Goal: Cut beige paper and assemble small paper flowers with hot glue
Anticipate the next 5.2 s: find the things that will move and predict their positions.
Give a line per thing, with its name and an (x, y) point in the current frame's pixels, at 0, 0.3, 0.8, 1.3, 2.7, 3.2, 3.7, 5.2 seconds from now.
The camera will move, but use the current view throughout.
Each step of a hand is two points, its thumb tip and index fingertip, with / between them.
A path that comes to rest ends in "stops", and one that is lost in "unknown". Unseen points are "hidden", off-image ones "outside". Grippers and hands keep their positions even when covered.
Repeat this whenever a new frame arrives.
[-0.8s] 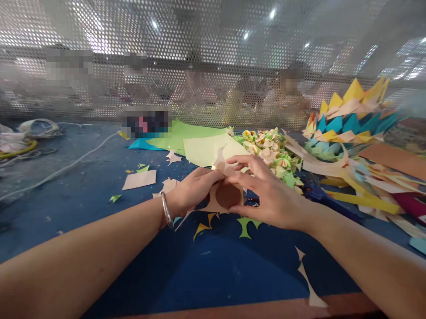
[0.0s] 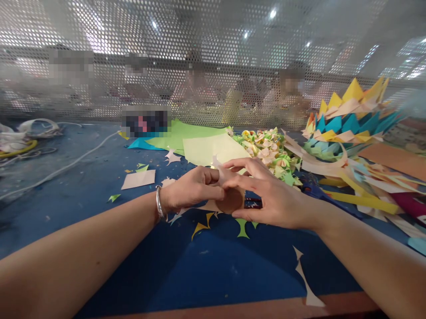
brown cardboard disc: (230, 198) (231, 196) (230, 191) (230, 183) (232, 184) (231, 184) (234, 176) hidden
beige paper with scalloped edges: (222, 180) (225, 179) (225, 171) (224, 162) (225, 161) (226, 162) (230, 155) hidden
small dark red thread snips: (252, 203) (252, 203) (252, 203) (252, 203) (252, 203) (252, 203) (252, 203) (244, 193)
left hand: (230, 200)/(234, 199) (234, 205)/(240, 195) (234, 198)/(223, 192) (236, 188)/(228, 181) (237, 180)/(229, 181) (237, 191)/(215, 190) (242, 178)/(243, 175) unknown
right hand: (235, 214)/(223, 192) (236, 210)/(223, 188) (237, 200)/(228, 174) (237, 182)/(238, 167) (234, 184)/(238, 173) (234, 184)/(238, 177) (239, 177)/(240, 171) (238, 181)/(241, 181)

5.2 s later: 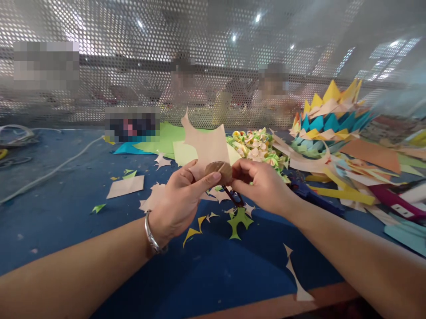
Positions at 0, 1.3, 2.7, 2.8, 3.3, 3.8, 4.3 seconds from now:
brown cardboard disc: hidden (210, 168) (213, 172) (213, 171) (218, 178) (212, 172) (216, 177)
beige paper with scalloped edges: hidden (197, 145) (208, 145) (210, 145) (219, 153) (213, 148) (218, 151)
small dark red thread snips: (235, 195) (234, 170) stops
right hand: (228, 184)/(232, 183) (233, 161)/(238, 179) (234, 162)/(245, 180) (235, 163)/(245, 180) (230, 169)/(240, 183) (232, 165)/(243, 180) (230, 168)/(242, 182)

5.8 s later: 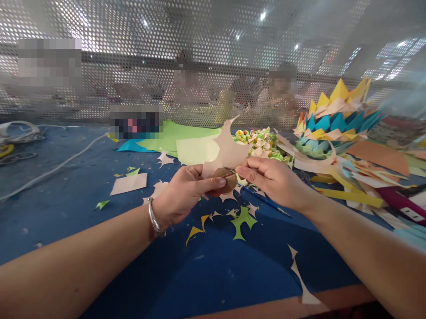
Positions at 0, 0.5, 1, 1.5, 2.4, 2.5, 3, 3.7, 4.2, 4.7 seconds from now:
beige paper with scalloped edges: (230, 154) (231, 154) (230, 155) (228, 153) (229, 160) (229, 160) (227, 160) (226, 163) (227, 165) (227, 168)
small dark red thread snips: (238, 173) (238, 173) (248, 169) (251, 166) (236, 171) (235, 171) (235, 170) hidden hidden hidden
left hand: (231, 182)/(227, 185) (231, 180)/(228, 181) (233, 185)/(229, 182) (233, 175)/(233, 176) (233, 179)/(233, 176) (234, 180)/(234, 179) (233, 182)/(231, 183) (230, 183)/(224, 189) (231, 184)/(228, 189) (232, 186)/(230, 191)
right hand: (236, 170)/(249, 183) (236, 170)/(253, 182) (229, 182)/(239, 181) (232, 175)/(240, 179) (235, 170)/(242, 188) (235, 171)/(244, 189) (233, 173)/(246, 189) (234, 175)/(243, 188) (235, 176)/(243, 187) (236, 177)/(249, 187)

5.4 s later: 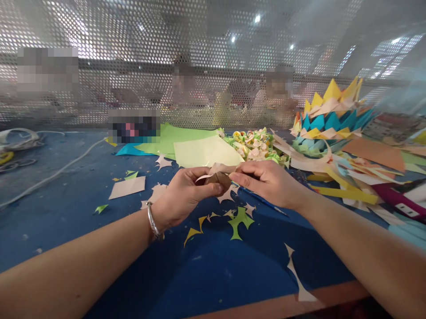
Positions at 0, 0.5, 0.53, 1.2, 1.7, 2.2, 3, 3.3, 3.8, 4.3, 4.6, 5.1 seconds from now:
brown cardboard disc: (218, 183) (215, 180) (215, 181) (212, 174) (209, 171) (218, 179) (218, 180) (217, 180) (217, 181) stops
beige paper with scalloped edges: (222, 169) (219, 166) (220, 165) (223, 157) (220, 157) (230, 164) (230, 168) (231, 168) (226, 191) stops
small dark red thread snips: hidden (231, 168) (233, 169) (231, 164) (231, 169) (230, 171) (231, 172) (231, 173) (231, 174) (230, 173) (230, 173) (240, 168)
left hand: (227, 190)/(224, 189) (225, 185)/(223, 180) (226, 186)/(224, 180) (223, 175)/(217, 175) (220, 172)/(214, 173) (227, 183)/(226, 183) (227, 184)/(219, 193) (226, 184)/(217, 192) (227, 184)/(214, 196) (226, 185)/(213, 194) (226, 185)/(219, 191) (230, 189)/(222, 185)
right hand: (230, 178)/(244, 188) (230, 178)/(245, 184) (229, 180)/(244, 185) (231, 173)/(235, 186) (230, 173)/(237, 188) (229, 175)/(241, 191) (230, 176)/(242, 190) (230, 176)/(239, 190) (230, 176)/(242, 190) (229, 176)/(242, 190) (230, 174)/(244, 188) (226, 183)/(235, 182)

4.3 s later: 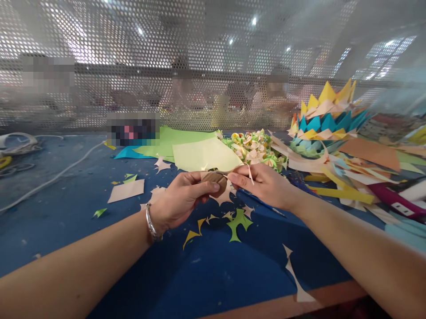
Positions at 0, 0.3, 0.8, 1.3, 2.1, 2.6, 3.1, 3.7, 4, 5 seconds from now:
brown cardboard disc: (214, 183) (214, 184) (216, 186) (212, 176) (217, 182) (216, 183) (216, 185) (227, 206) (222, 210) (210, 221)
small dark red thread snips: (228, 175) (228, 175) (238, 170) (232, 166) (229, 175) (229, 176) (228, 178) (232, 168) (234, 169) (245, 168)
left hand: (224, 187)/(211, 197) (224, 188)/(217, 193) (228, 191)/(220, 187) (222, 180)/(224, 176) (226, 187)/(226, 188) (223, 187)/(224, 188) (224, 190)/(225, 199) (233, 213)/(231, 198) (230, 220)/(228, 197) (215, 188)/(215, 179)
right hand: (227, 179)/(241, 192) (228, 176)/(243, 190) (225, 185)/(234, 184) (233, 168)/(242, 186) (228, 178)/(243, 191) (228, 178)/(245, 192) (228, 181)/(246, 191) (230, 173)/(252, 181) (230, 173)/(248, 182) (234, 173)/(253, 176)

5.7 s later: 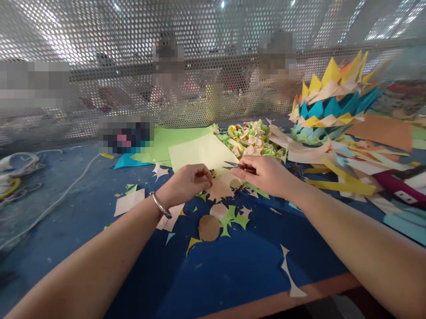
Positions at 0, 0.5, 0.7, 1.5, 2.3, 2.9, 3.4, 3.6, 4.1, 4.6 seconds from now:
beige paper with scalloped edges: (222, 186) (227, 180) (226, 180) (227, 179) (203, 167) (212, 160) (223, 174) (222, 176) (224, 180) (219, 182)
left hand: (212, 185)/(211, 186) (218, 177)/(215, 179) (216, 175)/(215, 179) (225, 180)/(222, 181) (202, 166)/(193, 173) (213, 164)/(204, 169) (223, 173)/(212, 180) (223, 173)/(213, 180) (223, 176)/(218, 183) (220, 183)/(219, 178)
right hand: (231, 173)/(248, 177) (229, 175)/(237, 176) (229, 174)/(236, 177) (229, 175)/(235, 175) (227, 176)/(235, 180) (230, 166)/(241, 180) (230, 167)/(249, 181) (230, 167)/(247, 182) stops

